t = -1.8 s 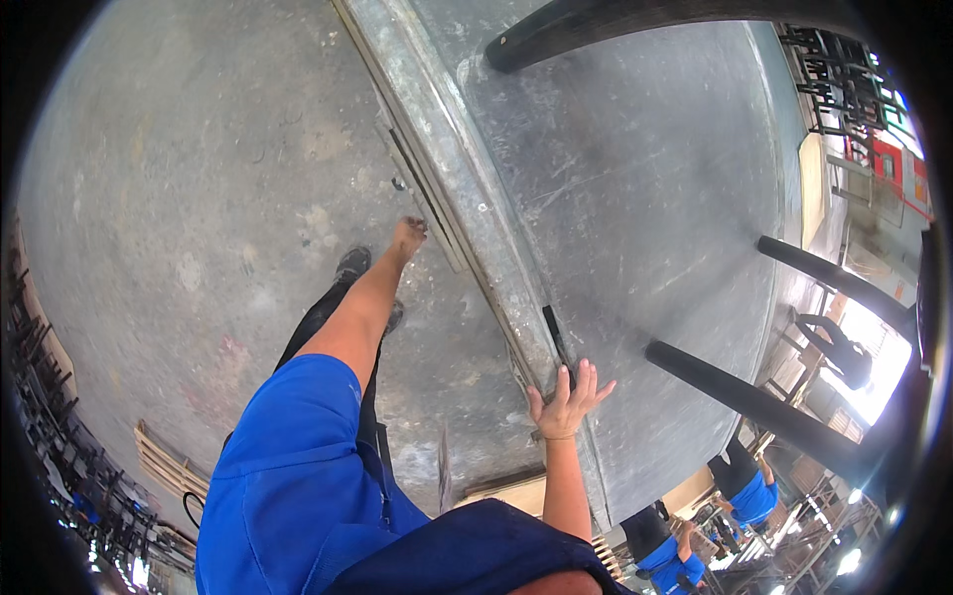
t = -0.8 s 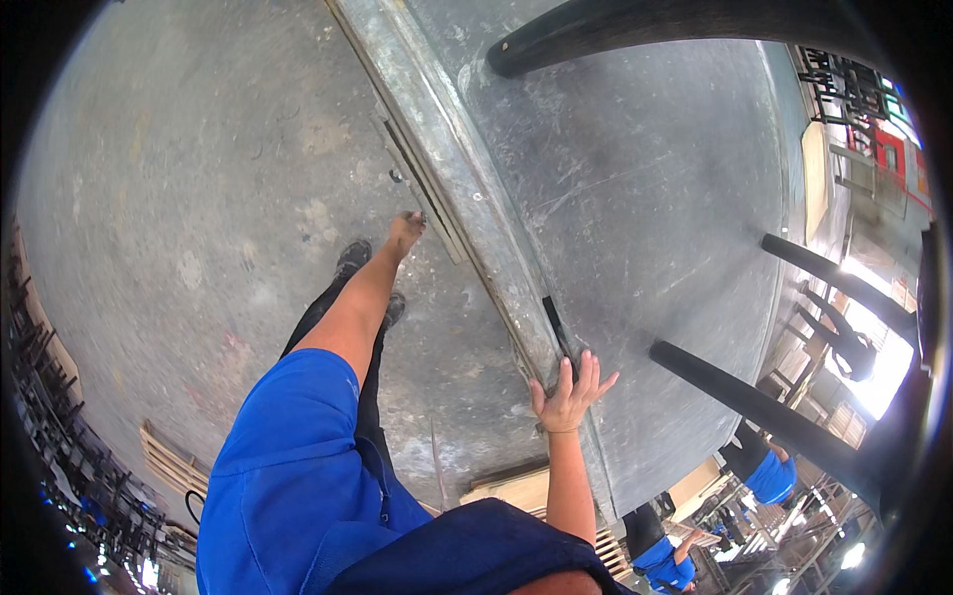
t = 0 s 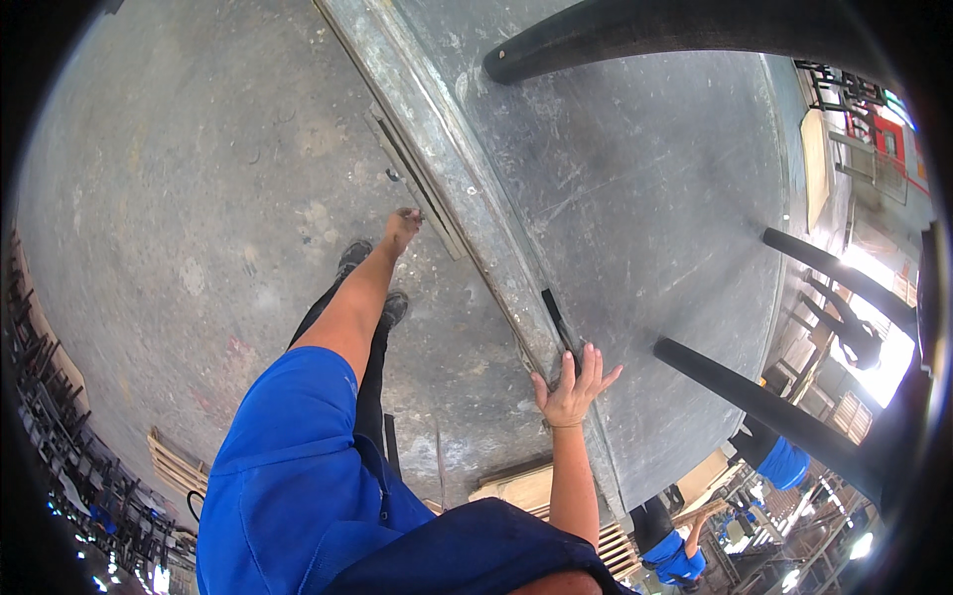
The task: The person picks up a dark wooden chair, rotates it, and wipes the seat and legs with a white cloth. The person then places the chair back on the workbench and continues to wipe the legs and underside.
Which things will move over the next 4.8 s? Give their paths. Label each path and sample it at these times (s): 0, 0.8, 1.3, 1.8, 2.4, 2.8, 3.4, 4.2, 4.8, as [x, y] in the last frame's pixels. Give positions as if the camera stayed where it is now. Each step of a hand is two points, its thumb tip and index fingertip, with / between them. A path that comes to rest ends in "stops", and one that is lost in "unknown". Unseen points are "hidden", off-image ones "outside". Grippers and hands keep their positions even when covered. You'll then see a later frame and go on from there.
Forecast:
left hand: [421, 211]/[418, 211] [389, 229]/[391, 229] [418, 213]/[422, 210] [416, 215]/[417, 208] [317, 371]/[319, 352] [311, 369]/[314, 346] [409, 432]/[403, 416] [572, 505]/[577, 500] [612, 502]/[619, 500]
right hand: [532, 373]/[567, 353] [532, 365]/[565, 343] [532, 369]/[565, 347] [531, 372]/[564, 349] [525, 363]/[562, 346] [474, 381]/[514, 383] [405, 550]/[411, 561] [434, 530]/[439, 540] [517, 554]/[517, 563]

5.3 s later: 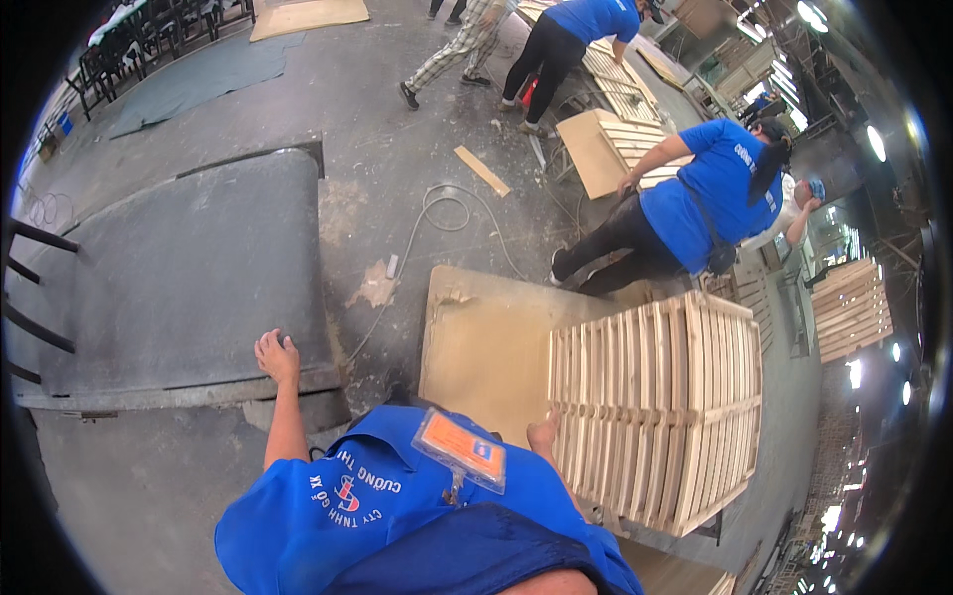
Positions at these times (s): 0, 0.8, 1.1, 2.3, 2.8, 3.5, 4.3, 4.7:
left hand: [286, 342]/[276, 332] [305, 333]/[274, 317] [306, 336]/[267, 325] [284, 120]/[277, 124] [229, 149]/[227, 157] [149, 174]/[148, 182] [104, 213]/[103, 220] [30, 224]/[30, 226]
right hand: [532, 422]/[551, 406] [490, 292]/[498, 279] [458, 247]/[462, 236] [459, 102]/[464, 106] [314, 65]/[317, 66] [205, 95]/[207, 98] [83, 139]/[82, 142] [111, 133]/[114, 135]

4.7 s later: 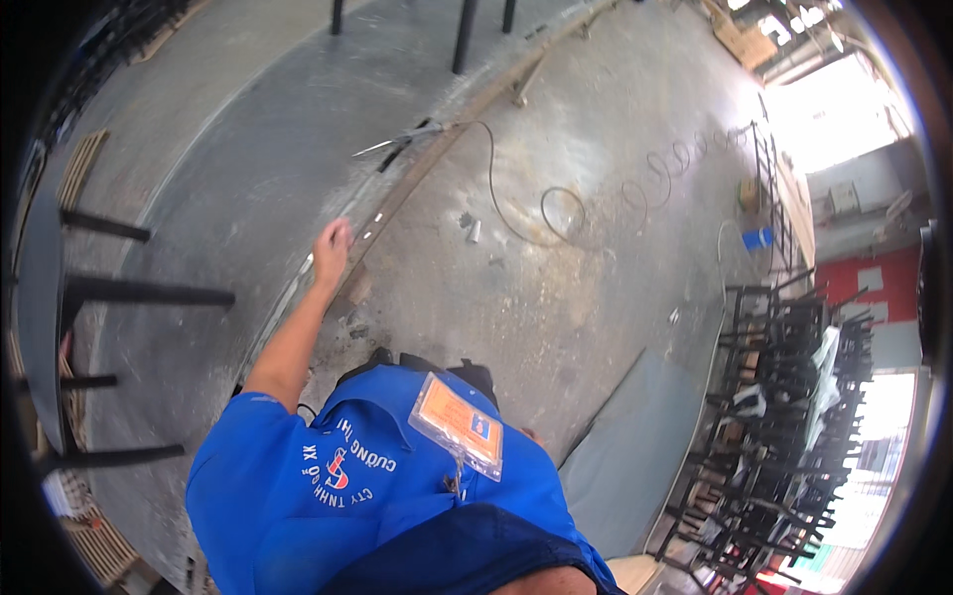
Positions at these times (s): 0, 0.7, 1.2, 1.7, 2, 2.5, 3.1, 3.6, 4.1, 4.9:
dark wooden chair: [465, 27] [465, 27] outside outside outside outside stops
left hand: [343, 229]/[348, 224] [459, 26]/[433, 17] outside/[437, 9] outside/[514, 7] outside outside outside outside [608, 50]/[602, 51] [640, 154]/[638, 154]
right hand: [514, 431]/[516, 428] [638, 198]/[635, 200] [581, 42]/[578, 40] outside outside outside outside outside [635, 41]/[642, 35] [504, 95]/[487, 101]

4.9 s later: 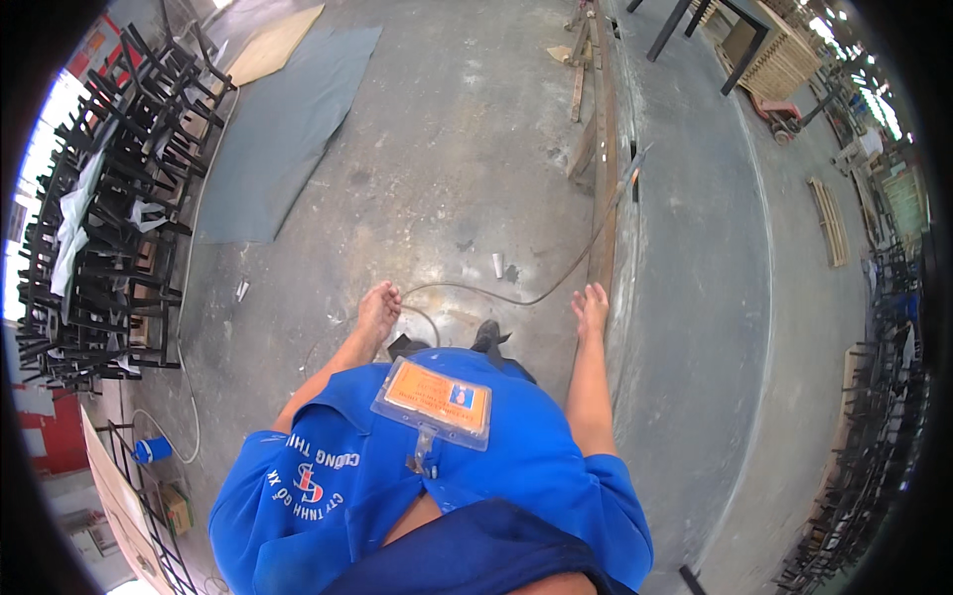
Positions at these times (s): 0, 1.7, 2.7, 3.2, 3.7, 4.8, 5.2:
dark wooden chair with rounded seat: [715, 22] outside [750, 48] [803, 270] [820, 356] [816, 394] [817, 392]
air blow gun with hose: [631, 173] [423, 18] [626, 25] [695, 177] [732, 224] [544, 160] [571, 227]
left hand: [386, 281]/[390, 283] [419, 26]/[421, 33] [658, 18]/[662, 13] [717, 136]/[732, 123] [757, 220]/[759, 208] [548, 173]/[541, 189] [550, 215]/[564, 222]
right hand: [586, 288]/[594, 284] [678, 6]/[680, 9] [731, 161]/[738, 173] [718, 407]/[722, 425] [736, 483]/[733, 492] [789, 510]/[773, 500] [761, 523]/[762, 511]

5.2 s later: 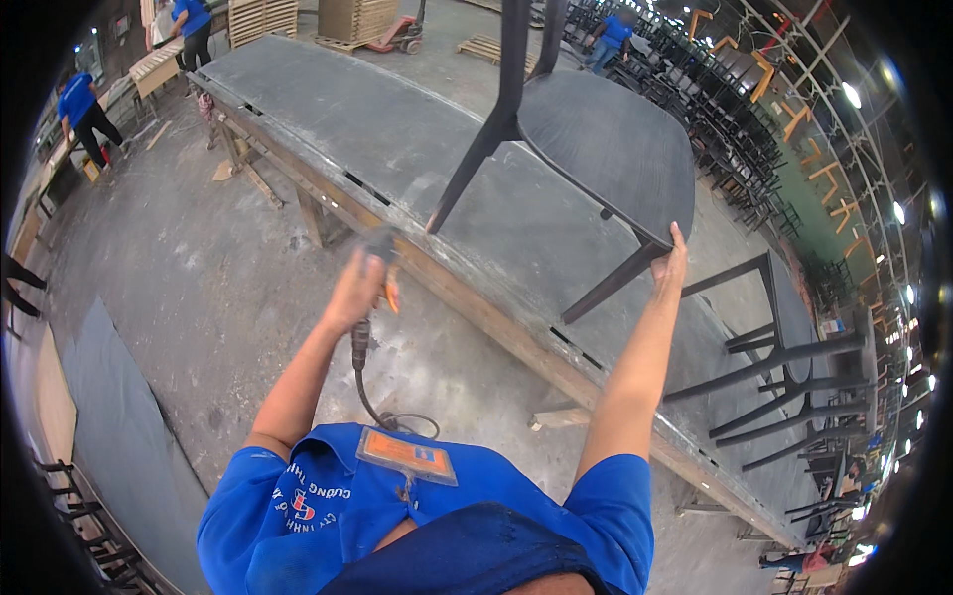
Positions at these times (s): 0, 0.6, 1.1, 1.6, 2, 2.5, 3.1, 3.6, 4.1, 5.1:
dark wooden chair with rounded seat: [608, 146] [597, 172] [593, 170] [599, 181] [604, 179] [590, 166] [589, 155] [590, 136] [620, 130] [624, 135]
air blow gun with hose: [377, 260] [377, 259] [394, 272] [435, 306] [557, 279] [518, 43] [359, 304] [357, 267] [378, 196] [372, 200]
left hand: [385, 256]/[387, 254] [400, 267]/[378, 254] [407, 286]/[393, 283] [452, 325]/[424, 294] [572, 303]/[543, 240] [541, 55]/[493, 40] [381, 312]/[359, 291] [362, 254]/[369, 265] [391, 194]/[378, 198] [329, 266]/[329, 265]
right hand: [674, 222]/[666, 219] [645, 258]/[688, 255] [632, 262]/[662, 241] [643, 273]/[664, 282] [649, 275]/[666, 279] [651, 279]/[667, 279] [659, 241]/[675, 239] [675, 202]/[682, 205] [699, 201]/[703, 214] [709, 204]/[719, 206]

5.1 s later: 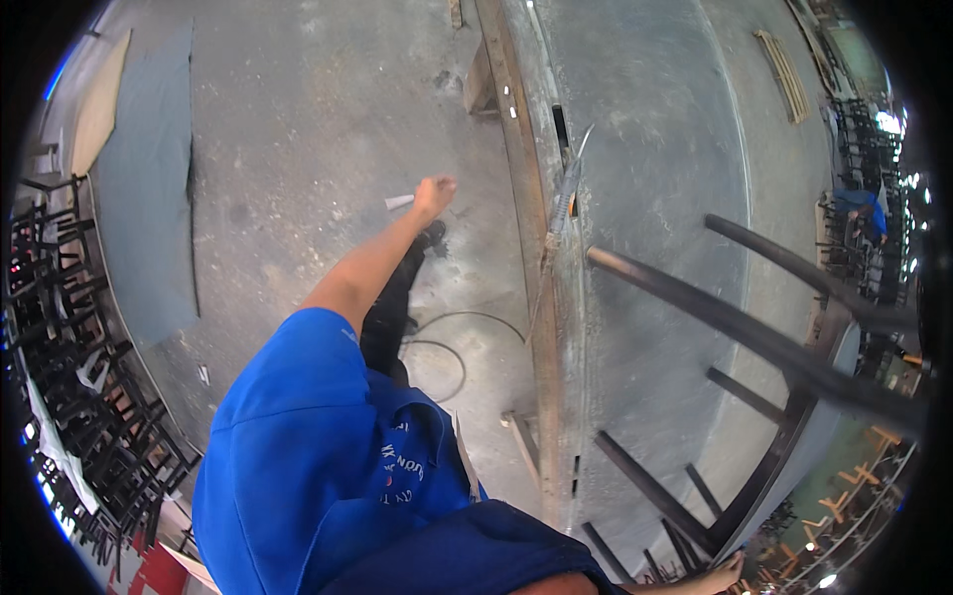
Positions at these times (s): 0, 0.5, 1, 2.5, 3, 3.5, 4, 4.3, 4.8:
dark wooden chair with rounded seat: [804, 409] [794, 460] [768, 475] [815, 407] [815, 419] [803, 415] [799, 392] [798, 377] [805, 379]
small white chalk piece: hidden hidden hidden [766, 508] [733, 549] [792, 551] hidden hidden hidden
left hand: [450, 186]/[452, 181] [504, 125]/[500, 125] [494, 128]/[493, 131] [765, 510]/[769, 504] [735, 549]/[739, 545] [790, 548]/[799, 553] unknown
right hand: [739, 550]/[742, 550] [713, 570]/[713, 573] [710, 574]/[701, 591] [700, 460]/[707, 465] [701, 454]/[709, 463] [703, 453]/[715, 458] [703, 456]/[713, 460] [701, 450]/[710, 455] [704, 459]/[702, 464]

